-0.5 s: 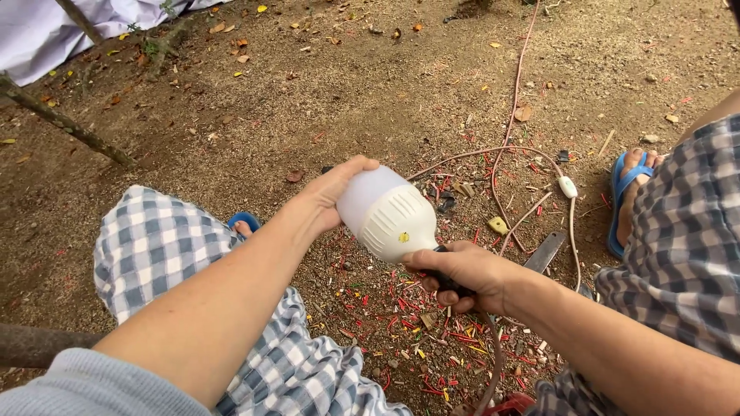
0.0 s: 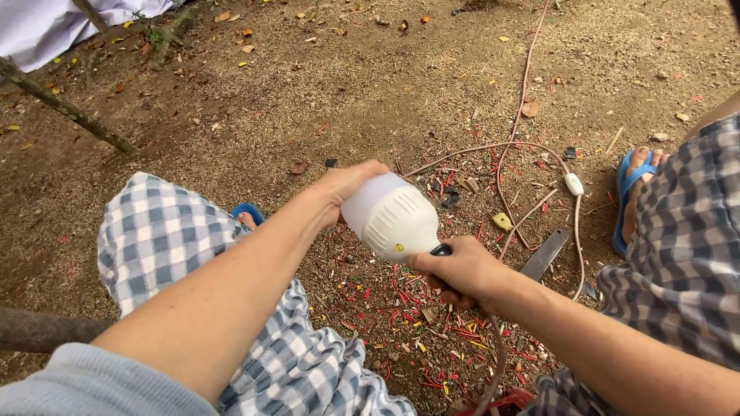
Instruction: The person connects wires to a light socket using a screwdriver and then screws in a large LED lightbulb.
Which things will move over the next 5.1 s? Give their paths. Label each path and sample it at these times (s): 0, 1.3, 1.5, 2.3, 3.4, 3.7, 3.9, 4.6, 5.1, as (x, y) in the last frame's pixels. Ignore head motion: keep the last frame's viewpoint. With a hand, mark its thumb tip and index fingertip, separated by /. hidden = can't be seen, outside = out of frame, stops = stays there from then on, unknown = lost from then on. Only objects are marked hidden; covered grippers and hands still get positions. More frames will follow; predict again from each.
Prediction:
large white LED bulb: (390, 216) (396, 200) (394, 202) (395, 210) (397, 221) (397, 222) (396, 222) (394, 228) (393, 213)
left hand: (389, 169)/(381, 180) (380, 145)/(391, 158) (392, 137)/(387, 161) (392, 151)/(387, 170) (386, 176)/(384, 184) (396, 176)/(387, 185) (397, 165)/(384, 180) (389, 180)/(383, 189) (375, 169)/(379, 172)

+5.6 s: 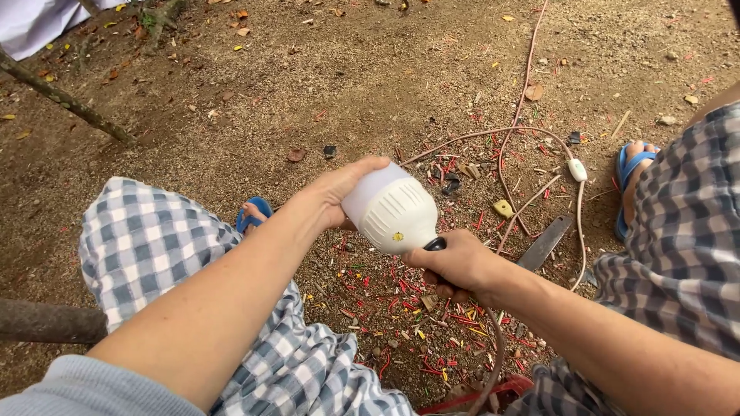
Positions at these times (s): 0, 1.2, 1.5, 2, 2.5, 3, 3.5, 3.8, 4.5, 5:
large white LED bulb: (390, 209) (396, 210) (397, 210) (395, 205) (396, 213) (397, 212) (400, 207) (407, 205) (399, 229) (402, 227)
black light socket with cord: (443, 260) (447, 268) (448, 269) (448, 269) (445, 268) (444, 270) (446, 265) (450, 260) (449, 276) (449, 279)
left hand: (387, 160)/(386, 175) (401, 152)/(386, 172) (404, 156)/(388, 172) (400, 147)/(393, 168) (407, 156)/(389, 174) (405, 157)/(393, 172) (405, 152)/(395, 164) (411, 151)/(395, 165) (409, 177)/(397, 192) (408, 177)/(391, 189)
right hand: (412, 261)/(427, 272) (413, 270)/(428, 275) (413, 269)/(427, 270) (408, 270)/(426, 272) (411, 271)/(425, 276) (409, 269)/(421, 274) (413, 267)/(425, 270) (420, 266)/(433, 273) (425, 281)/(438, 283) (423, 283)/(434, 285)

